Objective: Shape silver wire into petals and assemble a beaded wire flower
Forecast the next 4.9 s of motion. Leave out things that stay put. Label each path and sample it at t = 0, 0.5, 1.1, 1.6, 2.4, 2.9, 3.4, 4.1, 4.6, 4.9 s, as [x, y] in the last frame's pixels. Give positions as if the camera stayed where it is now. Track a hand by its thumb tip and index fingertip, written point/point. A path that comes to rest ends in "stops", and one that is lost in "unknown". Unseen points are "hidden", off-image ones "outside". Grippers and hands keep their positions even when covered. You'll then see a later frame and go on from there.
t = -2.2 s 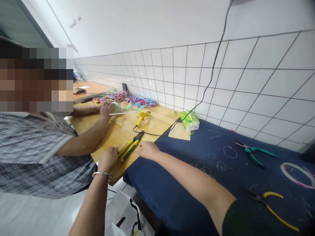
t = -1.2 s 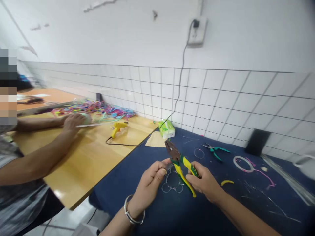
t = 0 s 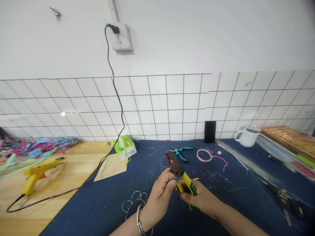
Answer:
large yellow-green pliers: [181, 177] [182, 170] [178, 173] [177, 174] [177, 186] [181, 195] [184, 194] [182, 193] [188, 189] [186, 194]
bundle of short silver wires: [179, 180] [183, 186] [182, 188] [182, 188] [179, 193] [188, 205] [189, 205] [181, 201] [186, 194] [182, 191]
left hand: [175, 180]/[177, 187] [178, 186]/[179, 194] [178, 187]/[179, 193] [178, 186]/[179, 192] [176, 190]/[179, 196] [183, 201]/[184, 211] [184, 202]/[187, 209] [178, 198]/[183, 205] [181, 192]/[182, 199] [180, 189]/[180, 198]
right hand: [181, 194]/[180, 192] [194, 175]/[194, 160] [189, 182]/[192, 162] [191, 179]/[191, 164] [187, 183]/[182, 176] [186, 179]/[178, 173] [207, 158]/[204, 160] [200, 213]/[194, 219] [199, 210]/[180, 202] [190, 205]/[181, 215]

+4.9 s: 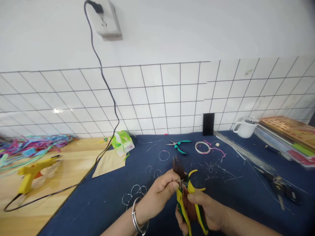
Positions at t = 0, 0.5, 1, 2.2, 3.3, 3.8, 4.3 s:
large yellow-green pliers: [185, 187] [187, 185] [186, 184] [188, 173] [187, 175] [189, 179] [188, 177]
bundle of short silver wires: [181, 184] [183, 184] [178, 173] [173, 170] stops
left hand: [178, 183]/[178, 191] [180, 183]/[180, 192] [177, 172]/[179, 176] [171, 172]/[172, 180] [170, 169]/[170, 180] [173, 173]/[170, 182] [172, 171]/[169, 180]
right hand: [189, 197]/[180, 207] [186, 206]/[180, 202] [184, 190]/[178, 195] [190, 182]/[188, 161] [187, 187]/[183, 174] [190, 193]/[187, 184] [188, 191]/[187, 182]

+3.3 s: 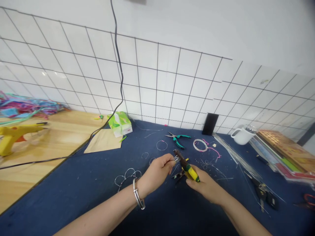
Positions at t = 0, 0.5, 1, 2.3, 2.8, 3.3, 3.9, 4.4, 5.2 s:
large yellow-green pliers: [188, 168] [189, 173] [186, 171] [192, 179] [196, 187] [199, 194] [196, 189] [196, 188] [197, 191]
bundle of short silver wires: [175, 159] [177, 163] [174, 161] [178, 167] [179, 174] [181, 177] [181, 175] [181, 175] [181, 178]
left hand: [174, 160]/[172, 171] [176, 164]/[172, 173] [174, 162]/[170, 170] [177, 168]/[173, 176] [180, 176]/[177, 183] [181, 179]/[177, 188] [180, 178]/[177, 186] [180, 178]/[177, 186] [181, 181]/[178, 188]
right hand: [188, 180]/[184, 167] [188, 186]/[186, 177] [185, 184]/[184, 175] [196, 197]/[191, 192] [196, 202]/[197, 202] [196, 205]/[197, 204] [196, 205]/[194, 200] [200, 207]/[197, 200] [196, 204]/[198, 202]

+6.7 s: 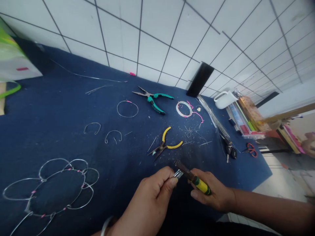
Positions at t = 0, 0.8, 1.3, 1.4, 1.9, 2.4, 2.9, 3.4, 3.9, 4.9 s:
large yellow-green pliers: [196, 180] [188, 170] [192, 175] [192, 174] [198, 186] [200, 185] [199, 182] [197, 184] [193, 178] [185, 169]
bundle of short silver wires: [178, 174] [171, 164] [174, 168] [173, 166] [177, 171] [179, 172] [177, 167] [175, 168] [174, 168] [169, 164]
left hand: [176, 179]/[173, 193] [173, 168]/[167, 181] [173, 171]/[167, 184] [172, 170]/[167, 182] [175, 177]/[171, 192] [176, 175]/[172, 191] [174, 171]/[169, 187] [173, 172]/[168, 186] [173, 173]/[167, 186] [170, 169]/[169, 177]
right hand: [194, 195]/[194, 188] [185, 185]/[190, 186] [188, 188]/[187, 186] [187, 187]/[187, 185] [201, 210]/[189, 195] [202, 204]/[189, 190] [202, 206]/[191, 192] [200, 213]/[192, 195] [194, 205]/[192, 188] [184, 183]/[184, 175]

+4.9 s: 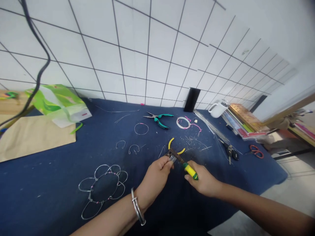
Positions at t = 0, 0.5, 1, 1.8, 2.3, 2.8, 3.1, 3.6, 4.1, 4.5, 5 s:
large yellow-green pliers: [187, 167] [188, 168] [186, 164] [188, 166] [188, 167] [187, 165] [188, 166] [192, 171] [200, 177] [201, 178] [206, 180]
bundle of short silver wires: [172, 159] [174, 160] [172, 159] [173, 161] [174, 162] [171, 160] [172, 159] [176, 162] [183, 166] [183, 164] [179, 159]
left hand: [173, 162]/[173, 169] [173, 163]/[174, 171] [172, 162]/[172, 169] [174, 164]/[174, 172] [175, 166]/[174, 174] [173, 163]/[172, 172] [172, 163]/[172, 171] [177, 166]/[178, 173] [185, 170]/[189, 172] [183, 169]/[187, 165] [178, 164]/[181, 166]
right hand: [187, 177]/[186, 171] [192, 179]/[188, 173] [186, 176]/[186, 172] [186, 173]/[189, 176] [185, 174]/[189, 177] [183, 172]/[186, 175] [183, 172]/[186, 174] [192, 181]/[192, 184] [201, 187]/[196, 189] [202, 187]/[197, 190] [206, 187]/[200, 183]

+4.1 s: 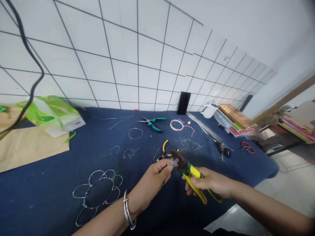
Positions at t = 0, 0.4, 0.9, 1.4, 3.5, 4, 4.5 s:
large yellow-green pliers: [190, 172] [192, 173] [198, 175] [182, 164] hidden hidden hidden
bundle of short silver wires: [173, 163] [174, 161] [170, 157] [163, 149] hidden [163, 164] [127, 125]
left hand: [175, 166]/[179, 168] [174, 165]/[178, 162] [168, 161]/[172, 163] [163, 152]/[163, 160] unknown
right hand: [191, 180]/[187, 184] [191, 181]/[188, 185] [197, 181]/[192, 179] [184, 174]/[178, 172] unknown

